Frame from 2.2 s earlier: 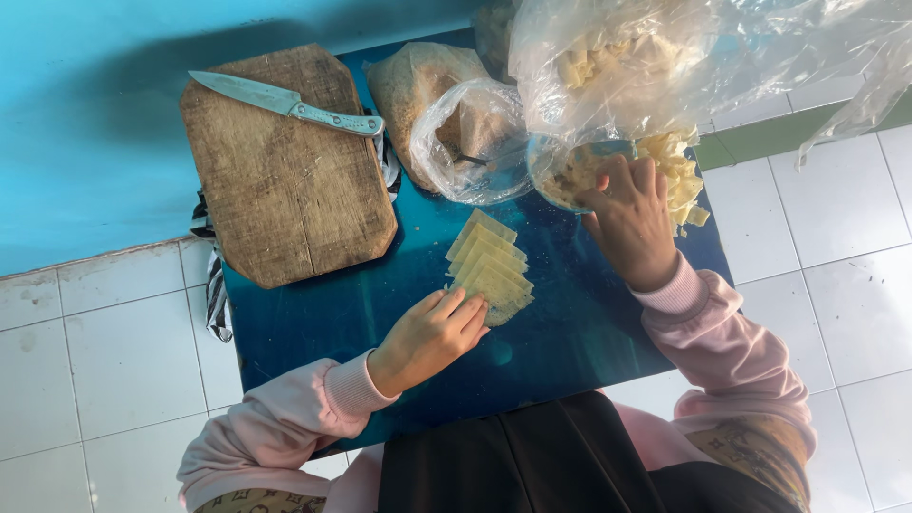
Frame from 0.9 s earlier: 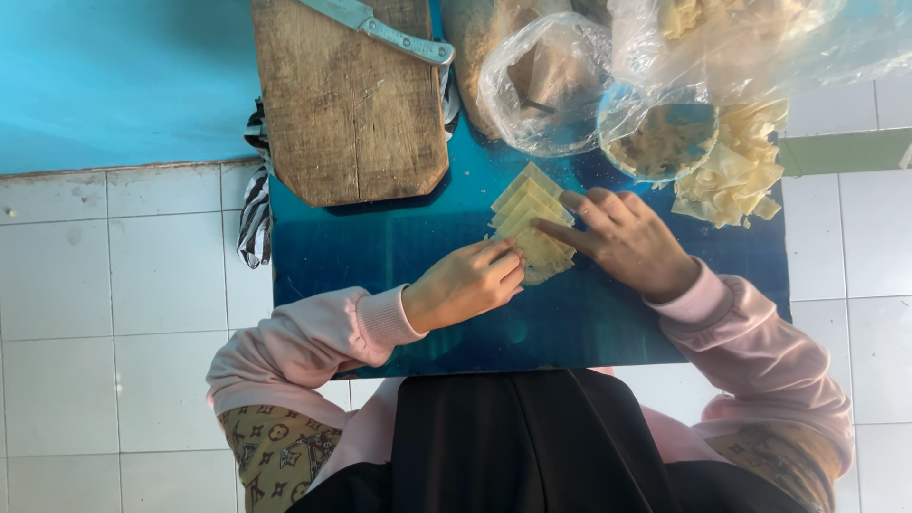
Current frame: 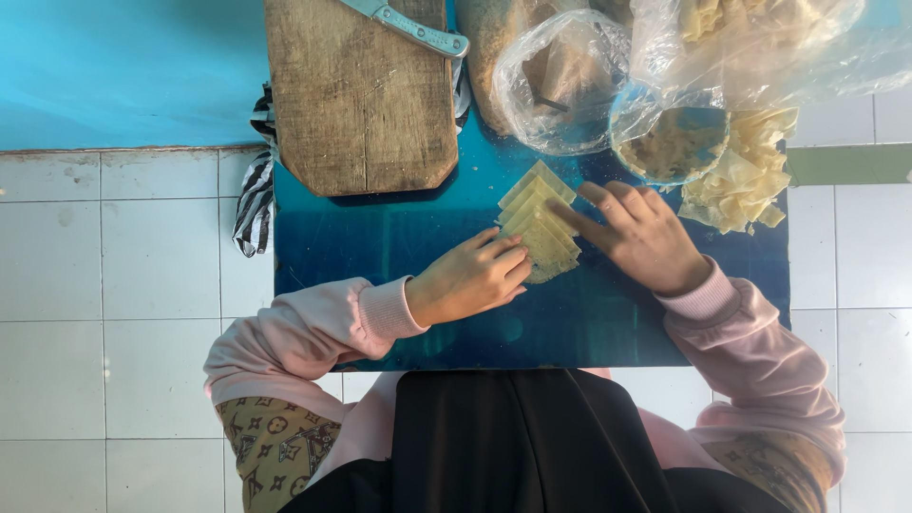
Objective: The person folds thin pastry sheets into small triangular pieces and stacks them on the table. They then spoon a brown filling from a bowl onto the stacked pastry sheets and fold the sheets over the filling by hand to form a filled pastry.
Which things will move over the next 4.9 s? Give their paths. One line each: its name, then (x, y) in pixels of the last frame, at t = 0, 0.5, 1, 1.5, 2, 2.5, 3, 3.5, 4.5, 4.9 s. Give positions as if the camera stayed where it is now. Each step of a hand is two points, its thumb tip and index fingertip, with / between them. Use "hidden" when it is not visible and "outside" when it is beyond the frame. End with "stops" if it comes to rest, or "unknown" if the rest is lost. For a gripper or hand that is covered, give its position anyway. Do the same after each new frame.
left hand: (519, 292)/(522, 266) (516, 281)/(515, 265) (511, 281)/(517, 258) (504, 270)/(515, 249) (499, 262)/(517, 244) (506, 262)/(521, 243) (509, 274)/(523, 250) (507, 291)/(519, 263) (500, 277)/(518, 259) (499, 279)/(519, 260)
right hand: (598, 221)/(550, 201) (590, 194)/(529, 189) (580, 174)/(534, 149) (654, 188)/(657, 146) (640, 177)/(627, 142) (645, 177)/(642, 152) (658, 192)/(663, 145) (572, 258)/(534, 245) (584, 233)/(538, 217) (584, 214)/(519, 220)

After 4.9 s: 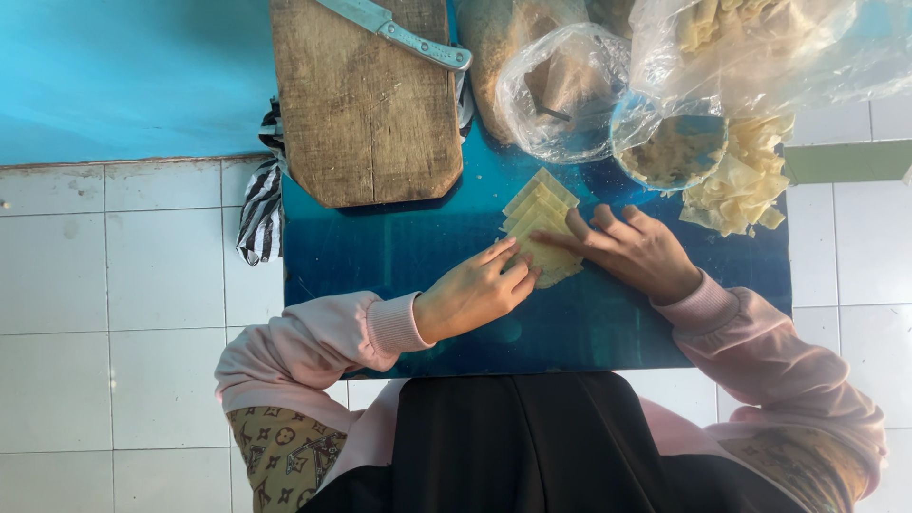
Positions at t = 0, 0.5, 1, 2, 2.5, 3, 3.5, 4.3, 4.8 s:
left hand: (511, 286)/(531, 267) (511, 284)/(532, 267) (510, 284)/(530, 266) (512, 284)/(532, 266) (512, 285)/(530, 269) (512, 287)/(530, 269) (511, 291)/(531, 271) (510, 293)/(523, 282) (497, 286)/(511, 280)
right hand: (594, 221)/(531, 228) (592, 189)/(533, 181) (586, 181)/(543, 156) (553, 224)/(548, 175) (541, 235)/(531, 185) (550, 232)/(548, 179) (575, 250)/(580, 215) (573, 126)/(566, 88) (548, 117)/(544, 108)

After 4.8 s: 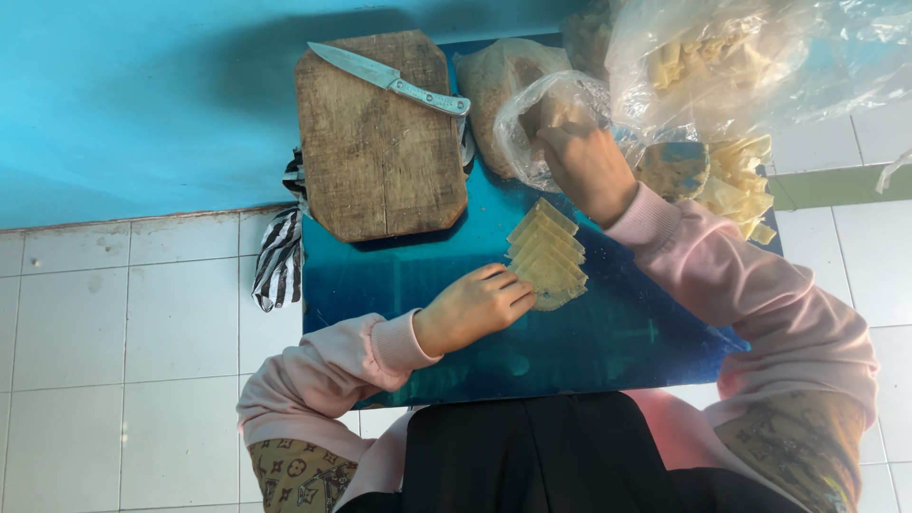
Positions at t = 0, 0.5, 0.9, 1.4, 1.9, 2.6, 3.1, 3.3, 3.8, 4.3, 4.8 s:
small metal spoon: hidden (554, 137) (559, 153) (549, 151) (582, 170) (574, 285) stops
thin yellow pastry sheet: (551, 284) (551, 284) (551, 284) (554, 292) (553, 291) (566, 292) stops
left hand: (511, 306)/(524, 300) (509, 297)/(507, 301) (511, 297)/(508, 302) (514, 302)/(535, 290) (518, 305)/(528, 299) (542, 298)/(533, 290) stops
right hand: (549, 148)/(544, 141) (568, 147)/(563, 136) (576, 164)/(573, 150) (560, 159)/(555, 148) (623, 185)/(614, 174) (614, 296)/(605, 282) (615, 300)/(606, 286) (615, 298)/(606, 285) (614, 295)/(606, 280) (615, 295)/(606, 282) (622, 293)/(616, 284)

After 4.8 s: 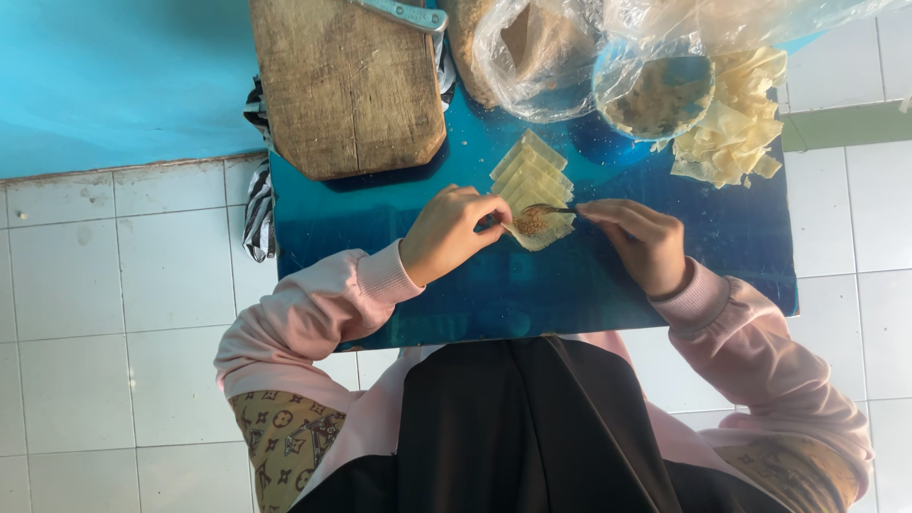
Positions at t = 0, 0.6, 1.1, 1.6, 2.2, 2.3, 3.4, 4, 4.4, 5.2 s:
small metal spoon: (551, 209) (558, 148) (529, 72) stops
left hand: (504, 228)/(502, 221) (505, 230)/(504, 223) (505, 228)/(504, 221) (517, 207)/(521, 192) (515, 224)/(523, 208) (515, 227)/(527, 207) (507, 227)/(517, 212) (515, 224)/(529, 202) (509, 228)/(523, 208) (519, 244)/(517, 222)
right hand: (595, 218)/(588, 207) (601, 160)/(592, 151) (543, 109)/(545, 80) (579, 224)/(576, 209) (563, 216)/(552, 198) (554, 214)/(548, 198) (558, 221)/(543, 205) (560, 222)/(545, 204) (564, 220)/(543, 204) (561, 232)/(550, 213)

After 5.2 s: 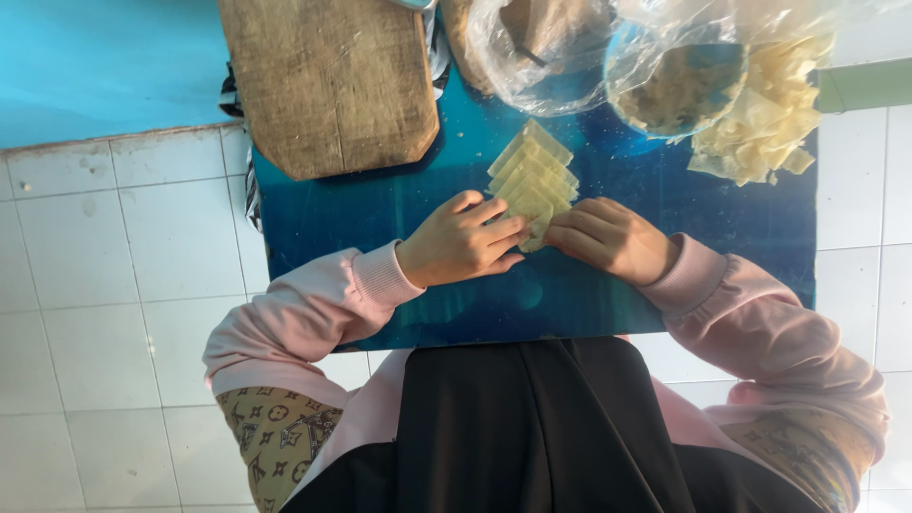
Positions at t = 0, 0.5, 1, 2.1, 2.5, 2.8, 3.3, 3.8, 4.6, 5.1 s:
thin yellow pastry sheet: (536, 229) (534, 233) (534, 228) (533, 229) (532, 226) (530, 226) (529, 222) (523, 212) (522, 206) (515, 200)
left hand: (516, 257)/(514, 234) (523, 257)/(510, 238) (524, 238)/(510, 241) (520, 236)/(511, 230) (520, 230)/(503, 225) (517, 229)/(513, 221) (515, 228)/(507, 215) (516, 218)/(499, 212) (516, 215)/(507, 204) (513, 206)/(491, 196)
right hand: (561, 248)/(548, 229) (553, 251)/(545, 236) (550, 238)/(545, 226) (552, 244)/(547, 230) (551, 230)/(556, 218) (554, 229)/(545, 221) (547, 228)/(544, 216) (542, 210)/(557, 205) (543, 213)/(540, 201) (538, 202)/(532, 188)

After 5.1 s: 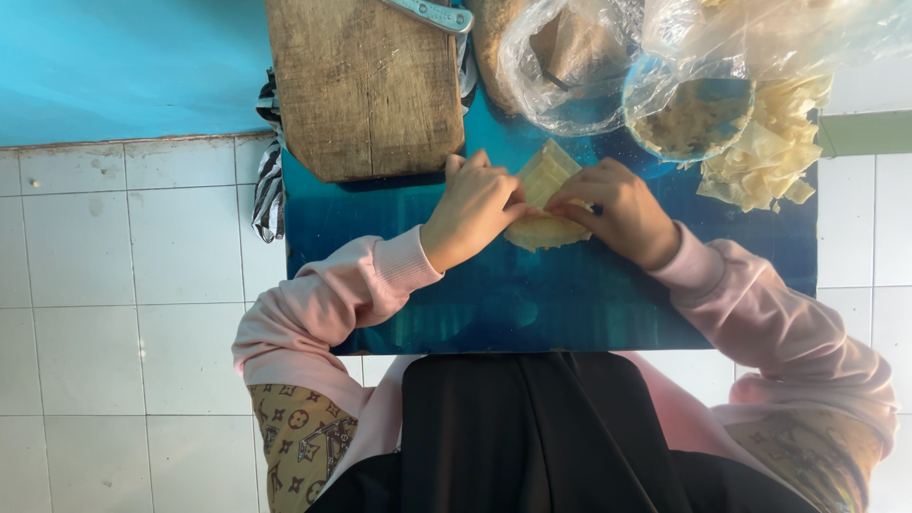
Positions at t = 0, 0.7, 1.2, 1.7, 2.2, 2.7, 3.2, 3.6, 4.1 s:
small metal spoon: (554, 81) (554, 81) (554, 81) (554, 81) (554, 81) (554, 81) (554, 81) (546, 76) (536, 70)
thin yellow pastry sheet: (537, 211) (549, 201) (547, 191) (542, 178) (585, 165) hidden hidden hidden hidden
left hand: (535, 217)/(514, 207) (541, 209)/(540, 194) (515, 240)/(515, 216) (508, 223)/(504, 219) (512, 236)/(504, 224) (515, 234)/(511, 227) (495, 238)/(523, 232) (502, 231)/(516, 228) (502, 236)/(513, 231)
right hand: (560, 213)/(555, 200) (567, 218)/(555, 197) (568, 205)/(555, 184) (554, 184)/(556, 170) (582, 173)/(590, 159) outside (595, 104)/(619, 92) (572, 83)/(566, 38) (550, 79)/(544, 69)

